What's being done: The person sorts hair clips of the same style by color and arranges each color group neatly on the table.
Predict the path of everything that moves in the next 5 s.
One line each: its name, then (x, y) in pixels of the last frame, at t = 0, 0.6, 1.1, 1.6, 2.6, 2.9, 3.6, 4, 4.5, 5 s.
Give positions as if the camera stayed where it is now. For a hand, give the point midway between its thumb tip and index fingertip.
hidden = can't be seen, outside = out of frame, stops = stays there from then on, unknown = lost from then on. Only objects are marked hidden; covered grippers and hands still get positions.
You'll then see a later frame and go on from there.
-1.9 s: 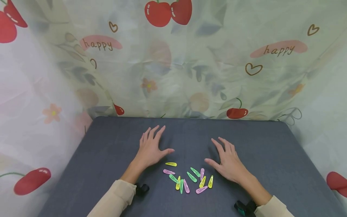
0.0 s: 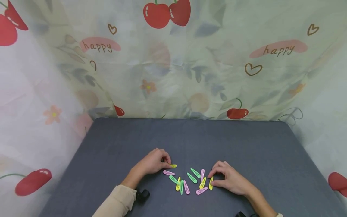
yellow hair clip: (173, 166) (170, 156) (166, 136) (164, 132) (163, 128) stops
yellow hair clip: (211, 184) (211, 184) (211, 184) (211, 184) (211, 184) (211, 184) (211, 184) (210, 185) (212, 169) (207, 152)
left hand: (170, 164) (168, 154) (166, 136) (165, 129) stops
right hand: (208, 178) (208, 178) (208, 178) (208, 178) (208, 178) (209, 179) (209, 179) (211, 180) (209, 167) (204, 149)

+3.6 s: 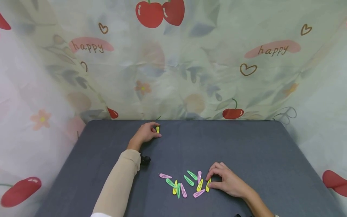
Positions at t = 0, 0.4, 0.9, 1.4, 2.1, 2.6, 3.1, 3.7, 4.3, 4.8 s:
yellow hair clip: (208, 186) (207, 187) (208, 171) (204, 154) (183, 136) (176, 132) (169, 130) stops
right hand: (206, 181) (208, 182) (206, 169) (200, 151) (182, 132) (175, 129) (169, 127) (168, 125) (171, 132) (181, 154)

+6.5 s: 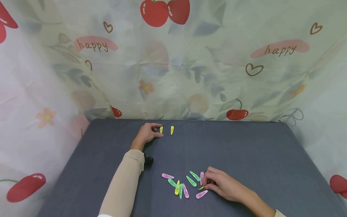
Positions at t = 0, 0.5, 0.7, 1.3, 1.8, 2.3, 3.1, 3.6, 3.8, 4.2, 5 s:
yellow hair clip: (202, 188) (202, 182) (203, 182) (204, 160) (196, 142) (184, 132) (182, 130) stops
right hand: (203, 185) (204, 181) (204, 182) (202, 160) (193, 138) (184, 128) (181, 126) (181, 126) (182, 124) (183, 124) (174, 161)

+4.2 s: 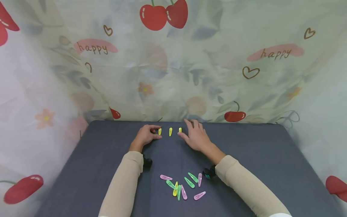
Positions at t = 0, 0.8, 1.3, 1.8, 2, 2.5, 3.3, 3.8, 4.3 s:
yellow hair clip: (176, 189) (176, 189) (176, 189) (176, 188) (175, 188) (178, 184) (178, 179) (184, 158) (190, 140)
right hand: (181, 126) (173, 162) (172, 184) (174, 186) (173, 187) (176, 183) (178, 176) (182, 156) (189, 135)

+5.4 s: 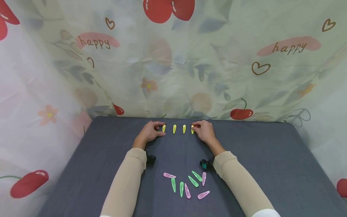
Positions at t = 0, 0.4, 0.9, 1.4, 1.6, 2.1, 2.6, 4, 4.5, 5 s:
pink hair clip: (169, 175) (169, 175) (169, 175) (169, 175) (169, 175) (169, 175) (169, 175) (170, 176) (162, 170) (161, 161)
right hand: (191, 126) (191, 125) (194, 123) (195, 128) (194, 134) (196, 148) (202, 163) (203, 175) stops

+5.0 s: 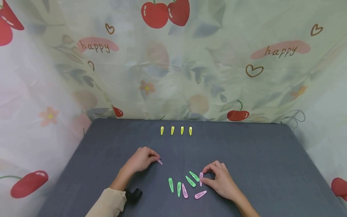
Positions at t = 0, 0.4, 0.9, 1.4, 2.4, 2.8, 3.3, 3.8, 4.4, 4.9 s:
pink hair clip: (159, 161) (160, 154) (161, 151) (160, 147) stops
pink hair clip: (201, 178) (201, 179) (201, 179) (201, 179) (203, 178) (203, 170) (189, 151) (176, 145) (170, 142) (170, 143)
left hand: (160, 157) (160, 149) (163, 150) (163, 146) (162, 143) stops
right hand: (200, 175) (201, 175) (200, 175) (201, 175) (201, 173) (203, 165) (189, 147) (176, 140) (171, 138) (171, 136)

